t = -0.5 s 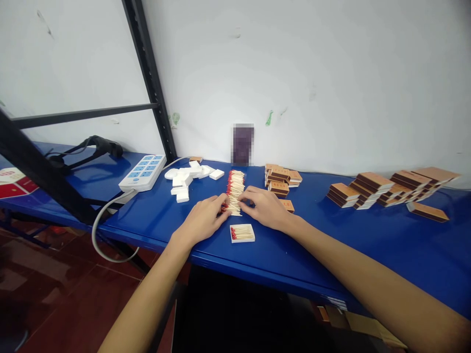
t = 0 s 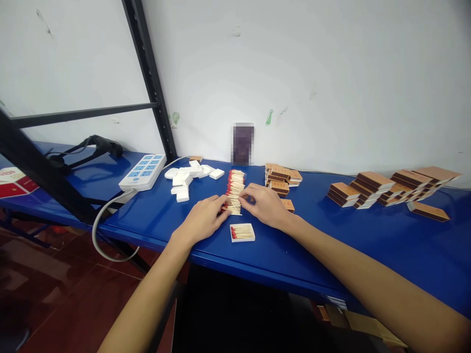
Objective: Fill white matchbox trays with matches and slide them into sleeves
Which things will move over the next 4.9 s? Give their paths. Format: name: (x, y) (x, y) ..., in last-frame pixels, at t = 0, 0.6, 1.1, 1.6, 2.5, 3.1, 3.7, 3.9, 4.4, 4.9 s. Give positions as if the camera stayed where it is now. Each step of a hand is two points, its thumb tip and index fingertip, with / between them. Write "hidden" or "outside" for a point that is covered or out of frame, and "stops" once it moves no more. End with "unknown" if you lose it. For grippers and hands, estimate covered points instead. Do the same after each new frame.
left hand: (230, 209)/(230, 209) (229, 209)/(227, 214) (229, 209)/(227, 210) (226, 214)/(226, 216) (224, 214)/(227, 218) (219, 212)/(226, 212) (224, 213)/(228, 216) (224, 214)/(226, 217) stops
right hand: (241, 198)/(240, 201) (237, 207)/(239, 205) (242, 199)/(239, 201) (245, 211)/(244, 213) (243, 215)/(240, 218) (241, 217)/(244, 221) (243, 219)/(245, 222) (244, 222)/(246, 222) (240, 214)/(235, 214) (242, 214)/(232, 217)

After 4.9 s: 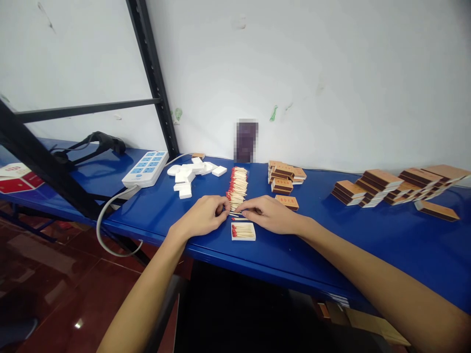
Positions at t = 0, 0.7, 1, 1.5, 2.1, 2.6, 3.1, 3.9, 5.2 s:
left hand: (225, 213)/(228, 217) (225, 213)/(226, 216) (226, 211)/(227, 215) (227, 213)/(229, 217) (227, 208)/(230, 210) stops
right hand: (245, 212)/(235, 214) (250, 212)/(237, 213) (245, 215)/(245, 217) (245, 219)/(247, 221) (244, 217)/(244, 218) stops

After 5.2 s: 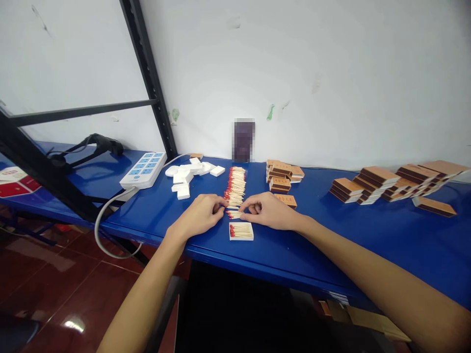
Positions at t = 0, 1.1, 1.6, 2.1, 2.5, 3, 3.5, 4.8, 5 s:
bunch of red-tipped matches: (235, 215) (235, 213) (235, 212) (235, 210) (235, 209) (237, 208) (243, 219) stops
left hand: (222, 209)/(229, 209) (235, 213)/(234, 215) (238, 212)/(231, 218) (233, 211)/(230, 214) (235, 211)/(231, 213) (232, 210)/(228, 213) (239, 224)/(233, 231) (242, 233)/(239, 221) (243, 234)/(243, 221)
right hand: (240, 218)/(240, 216) (240, 214)/(240, 215) (239, 213)/(241, 215) (240, 214)/(242, 217) (243, 211)/(246, 215) (246, 210)/(249, 214) (252, 223)/(256, 230) (249, 224)/(249, 227) (248, 224)/(246, 221)

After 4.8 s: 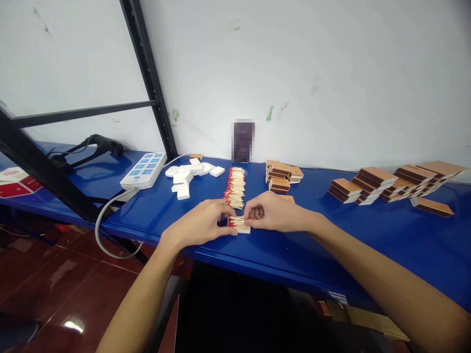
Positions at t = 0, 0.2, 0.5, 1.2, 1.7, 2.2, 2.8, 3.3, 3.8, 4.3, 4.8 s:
left hand: (241, 233)/(239, 221) (243, 234)/(243, 222) (244, 235)/(244, 224) (241, 224)/(238, 227) (241, 222)/(237, 228) (239, 218)/(235, 224) (241, 223)/(236, 224) (237, 221)/(238, 225) (237, 221)/(238, 223) (237, 222)/(241, 220) (224, 207)/(228, 209)
right hand: (249, 224)/(248, 227) (247, 224)/(245, 221) (246, 223)/(248, 223) (247, 224)/(245, 221) (248, 224)/(248, 224) (247, 220)/(242, 221) (246, 219)/(244, 224) (244, 221)/(243, 225) (243, 221)/(243, 225) (243, 223)/(245, 225) (246, 209)/(245, 211)

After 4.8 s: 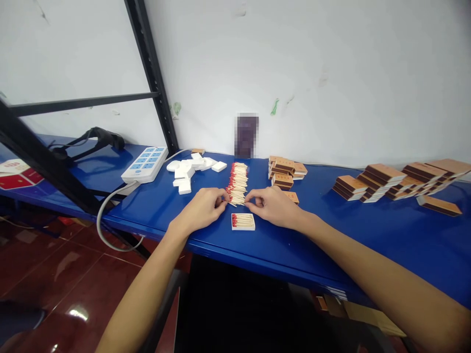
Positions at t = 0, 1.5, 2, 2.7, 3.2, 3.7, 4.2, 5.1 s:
left hand: (226, 202)/(229, 205) (222, 207)/(230, 206) (226, 207)/(231, 208) (230, 209)/(228, 212) (232, 210)/(231, 209) (233, 209)/(233, 209) (232, 208)/(237, 208) (232, 213)/(232, 210)

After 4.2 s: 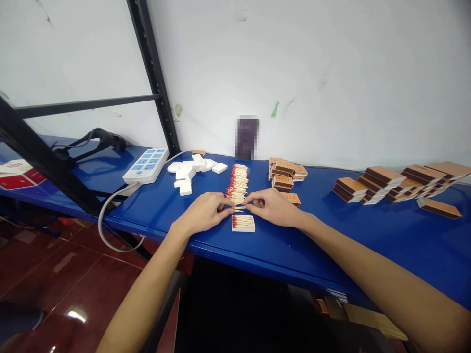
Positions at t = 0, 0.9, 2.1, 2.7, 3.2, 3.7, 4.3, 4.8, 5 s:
white matchbox tray: (244, 224) (244, 224) (244, 224) (244, 224) (243, 223) (243, 219) (248, 214) stops
orange-brown matchbox sleeve: (290, 198) (290, 198) (290, 198) (290, 198) (290, 198) (289, 199) (267, 217) (265, 212) (265, 213)
few red-tipped matches: (238, 207) (242, 207) (249, 209) (248, 206) (241, 218) hidden hidden hidden hidden
red-tipped matchstick: (237, 210) (236, 211) (233, 211) (243, 218) hidden hidden hidden hidden hidden
left hand: (233, 209)/(238, 209) (234, 215)/(233, 211) (229, 208)/(225, 214) (240, 216)/(236, 223) (241, 234)/(242, 220) (242, 227)/(243, 217) (247, 223)/(248, 215) (247, 222)/(247, 218) (249, 224)/(250, 210)
right hand: (247, 206)/(244, 209) (251, 208)/(253, 211) (258, 211)/(259, 213) (255, 206)/(260, 210) (252, 229)/(254, 231) (287, 200)/(290, 195) (263, 227)/(266, 211) (265, 221)/(265, 208) (263, 223)/(262, 210)

